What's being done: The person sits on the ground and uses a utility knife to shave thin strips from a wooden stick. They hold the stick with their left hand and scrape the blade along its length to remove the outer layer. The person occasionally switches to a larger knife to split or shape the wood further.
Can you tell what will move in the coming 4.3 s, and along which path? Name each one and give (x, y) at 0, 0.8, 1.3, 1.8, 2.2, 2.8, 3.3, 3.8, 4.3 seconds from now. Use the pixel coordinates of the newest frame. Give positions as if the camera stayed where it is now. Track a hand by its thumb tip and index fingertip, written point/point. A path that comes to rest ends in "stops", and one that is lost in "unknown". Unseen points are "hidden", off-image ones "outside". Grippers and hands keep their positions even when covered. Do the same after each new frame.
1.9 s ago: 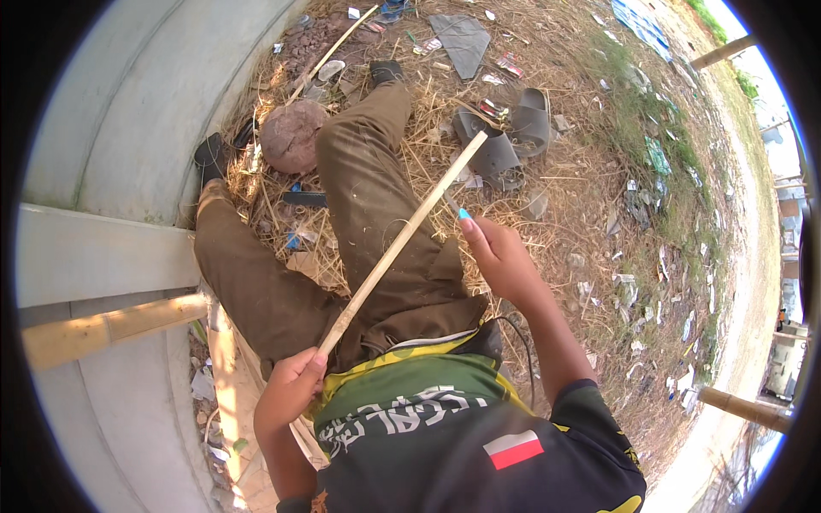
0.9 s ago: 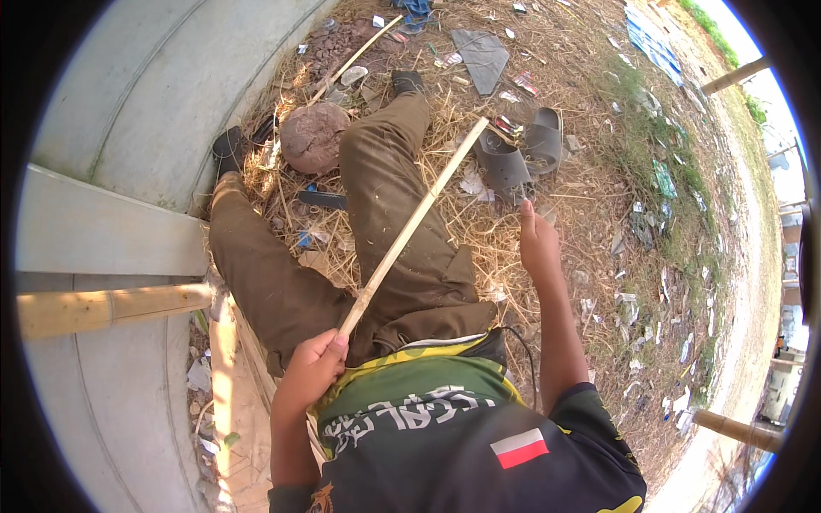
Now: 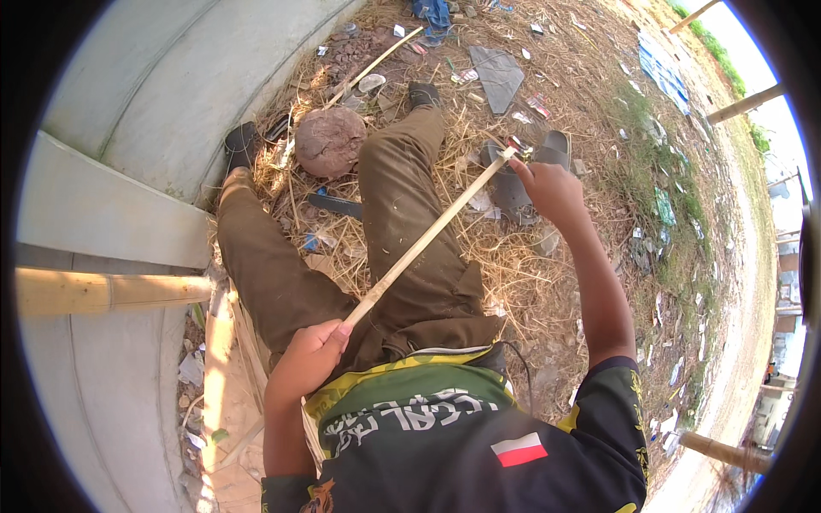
long bamboo strip: (380, 289) (325, 264) (363, 240) (352, 247) (333, 245) (196, 251) (184, 255) stops
blue utility knife: (525, 158) (482, 217) hidden hidden hidden hidden hidden hidden hidden
left hand: (346, 327)/(338, 354) (302, 315)/(310, 341) (362, 206)/(377, 216) (346, 213)/(359, 216) (325, 203)/(334, 208) (223, 201)/(219, 215) (202, 219)/(201, 234) stops
right hand: (518, 162)/(538, 188) (479, 218)/(477, 254) (482, 216)/(477, 250) (484, 210)/(482, 245) (485, 211)/(484, 245) (478, 221)/(479, 253) stops

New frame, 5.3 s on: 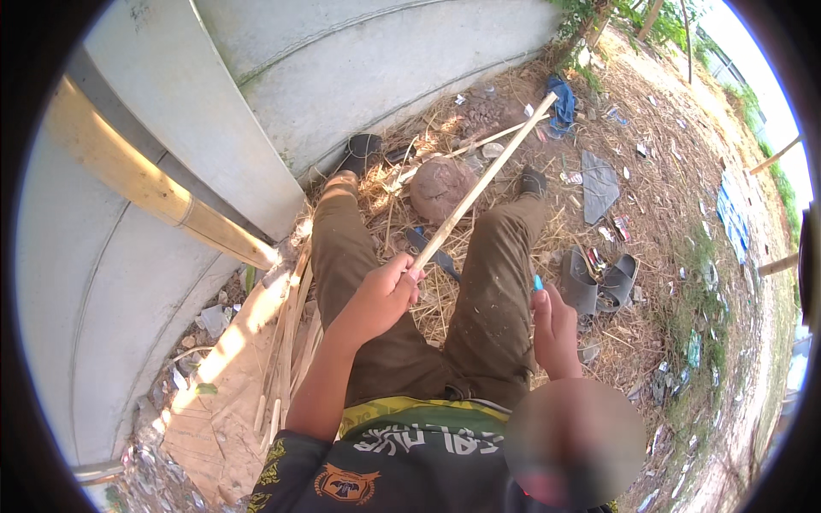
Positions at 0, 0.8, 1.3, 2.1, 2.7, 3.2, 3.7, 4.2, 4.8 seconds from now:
long bamboo strip: (443, 233) (467, 319) (433, 324) (422, 327) (145, 159) (502, 222) (557, 221) (547, 205) (590, 201)
blue utility knife: (539, 285) (538, 272) (597, 254) (569, 275) (497, 261) (568, 196) (630, 214) (511, 288) (541, 288)
left hand: (411, 272)/(415, 277) (439, 351)/(439, 344) (376, 373)/(371, 377) (371, 360)/(366, 369) (186, 131)/(211, 120) (495, 317)/(496, 316) (440, 332)/(440, 355) (487, 339)/(485, 351) (504, 360)/(498, 371)
right hand: (544, 292)/(540, 309) (538, 275)/(554, 288) (592, 257)/(589, 278) (582, 258)/(561, 284) (464, 263)/(451, 261) (557, 172)/(530, 177) (608, 197)/(591, 219) (501, 264)/(506, 273) (529, 264)/(531, 267)

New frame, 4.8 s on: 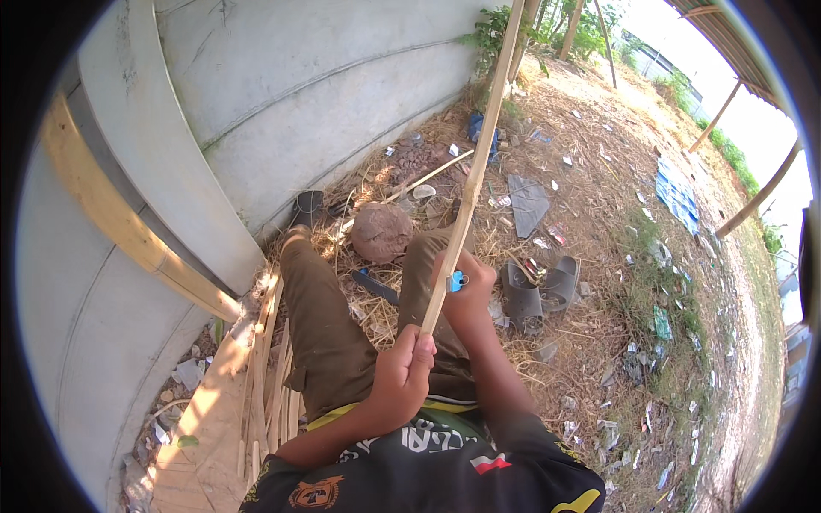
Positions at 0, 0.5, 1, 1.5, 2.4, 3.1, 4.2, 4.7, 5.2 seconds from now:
long bamboo strip: (471, 195) (485, 183) (480, 174) (493, 190) (496, 199) (490, 229) (434, 218) (492, 228) (490, 196)
blue utility knife: (457, 281) (452, 307) (451, 306) (456, 317) (485, 255) (478, 290) (433, 313) (485, 275) (487, 240)
left hand: (428, 339)/(429, 352) (426, 338)/(427, 350) (426, 335)/(425, 343) (430, 337)/(428, 343) (436, 347)/(436, 365) (423, 367)/(428, 383) (414, 365)/(414, 392) (427, 372)/(423, 397) (420, 360)/(418, 383)
right hand: (441, 263)/(443, 265) (440, 277)/(445, 280) (444, 284)/(453, 289) (445, 295)/(458, 305) (463, 246)/(475, 252) (472, 284)/(478, 283) (424, 288)/(433, 291) (456, 267)/(459, 281) (462, 236)/(465, 245)

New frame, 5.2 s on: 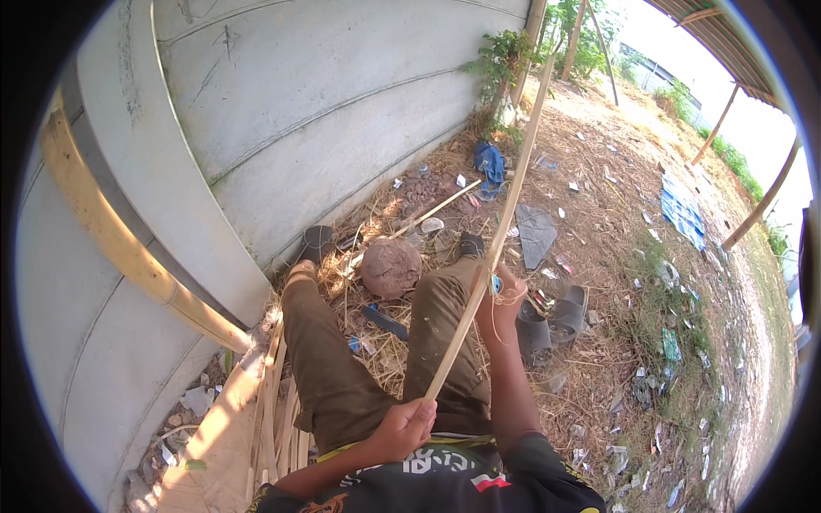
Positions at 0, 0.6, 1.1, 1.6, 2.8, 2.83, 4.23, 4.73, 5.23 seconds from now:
long bamboo strip: (498, 241) (475, 323) (460, 260) (474, 243) (490, 246) (486, 246) (536, 257) (512, 260) (460, 239)
blue utility knife: (495, 283) (491, 317) (449, 380) (458, 369) (492, 276) (484, 296) (540, 275) (523, 269) (454, 351)
left hand: (430, 403)/(427, 424) (433, 399)/(436, 411) (431, 384)/(431, 410) (442, 400)/(440, 423) (438, 400)/(433, 425) (436, 397)/(431, 423) (453, 420)/(448, 440) (437, 419)/(424, 447) (428, 401)/(425, 414)
right hand: (471, 280)/(473, 289) (468, 305)/(461, 321) (436, 360)/(449, 366) (440, 326)/(448, 348) (466, 268)/(467, 279) (459, 282)/(460, 291) (517, 271)/(516, 284) (494, 260)/(494, 265) (437, 338)/(454, 345)

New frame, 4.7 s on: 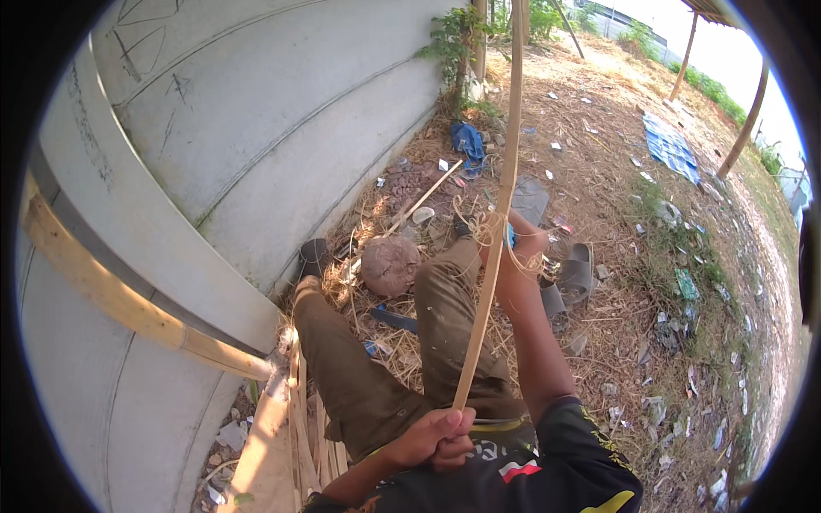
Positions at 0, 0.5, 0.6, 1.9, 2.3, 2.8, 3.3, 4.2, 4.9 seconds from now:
long bamboo strip: (498, 231) (441, 221) (428, 211) (348, 326) (332, 328) (318, 293) (310, 328) (336, 334) (369, 301)
blue utility knife: (509, 237) (460, 333) (455, 325) (425, 284) (450, 305) (478, 329) stops
large black knife: (398, 321) (398, 321) (398, 321) (398, 321) (408, 323) (409, 325) (458, 284) (392, 293) (391, 288)
left hand: (453, 406)/(447, 436) (442, 389)/(442, 402) (443, 388)/(443, 399) (355, 382)/(355, 357) (328, 383)/(348, 383) (258, 390)/(286, 369) (241, 426)/(276, 409) (302, 373)/(366, 325) (228, 348)/(288, 337)
right hand: (479, 235)/(481, 240) (440, 324)/(458, 328) (439, 322)/(456, 324) (432, 295)/(436, 294) (442, 334)/(444, 327) (433, 345)/(436, 338) (452, 290)/(456, 287) (420, 341)/(424, 342) (397, 331)/(407, 339)

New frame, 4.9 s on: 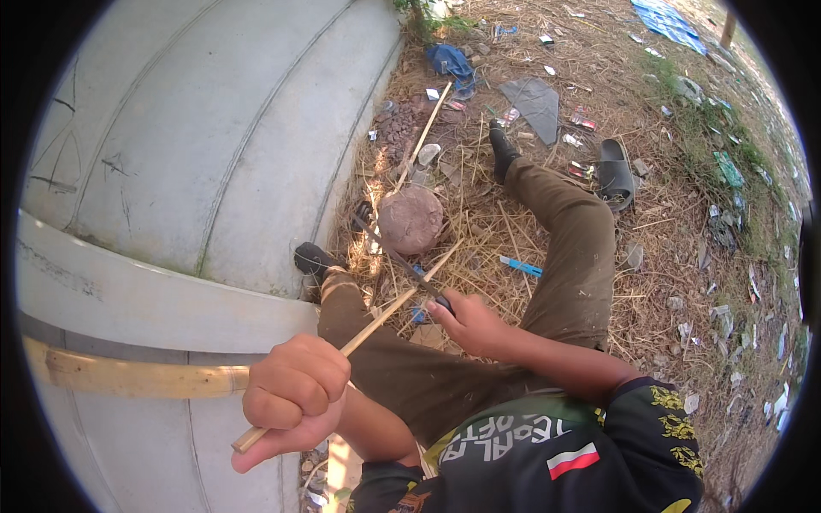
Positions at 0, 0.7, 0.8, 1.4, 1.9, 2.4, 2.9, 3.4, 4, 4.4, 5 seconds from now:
long bamboo strip: (363, 335) (393, 332) (395, 331) (360, 311) (386, 309) (408, 320) (396, 324) (377, 315) (387, 302) (372, 312) (355, 321)
large black knife: (408, 267) (427, 287) (434, 277) (434, 267) (401, 280) (459, 263) (446, 266) (438, 271) (371, 336) (350, 367) (463, 280)
left hand: (226, 464)/(287, 413) (271, 486)/(311, 448) (262, 494)/(310, 454) (218, 429)/(243, 397) (276, 414)/(296, 380) (325, 467)/(347, 421) (285, 473)/(321, 426) (259, 455)/(283, 417) (268, 444)/(278, 417) (240, 427)/(254, 405) (236, 418)/(259, 397)
right hand: (431, 310)/(446, 311) (442, 323)/(455, 323) (440, 313)/(455, 316) (447, 287)/(457, 314) (433, 315)/(444, 322) (456, 281)/(471, 300) (446, 296)/(458, 299) (441, 289)/(454, 306) (419, 341)/(434, 345) (408, 361)/(419, 352) (456, 290)/(461, 303)

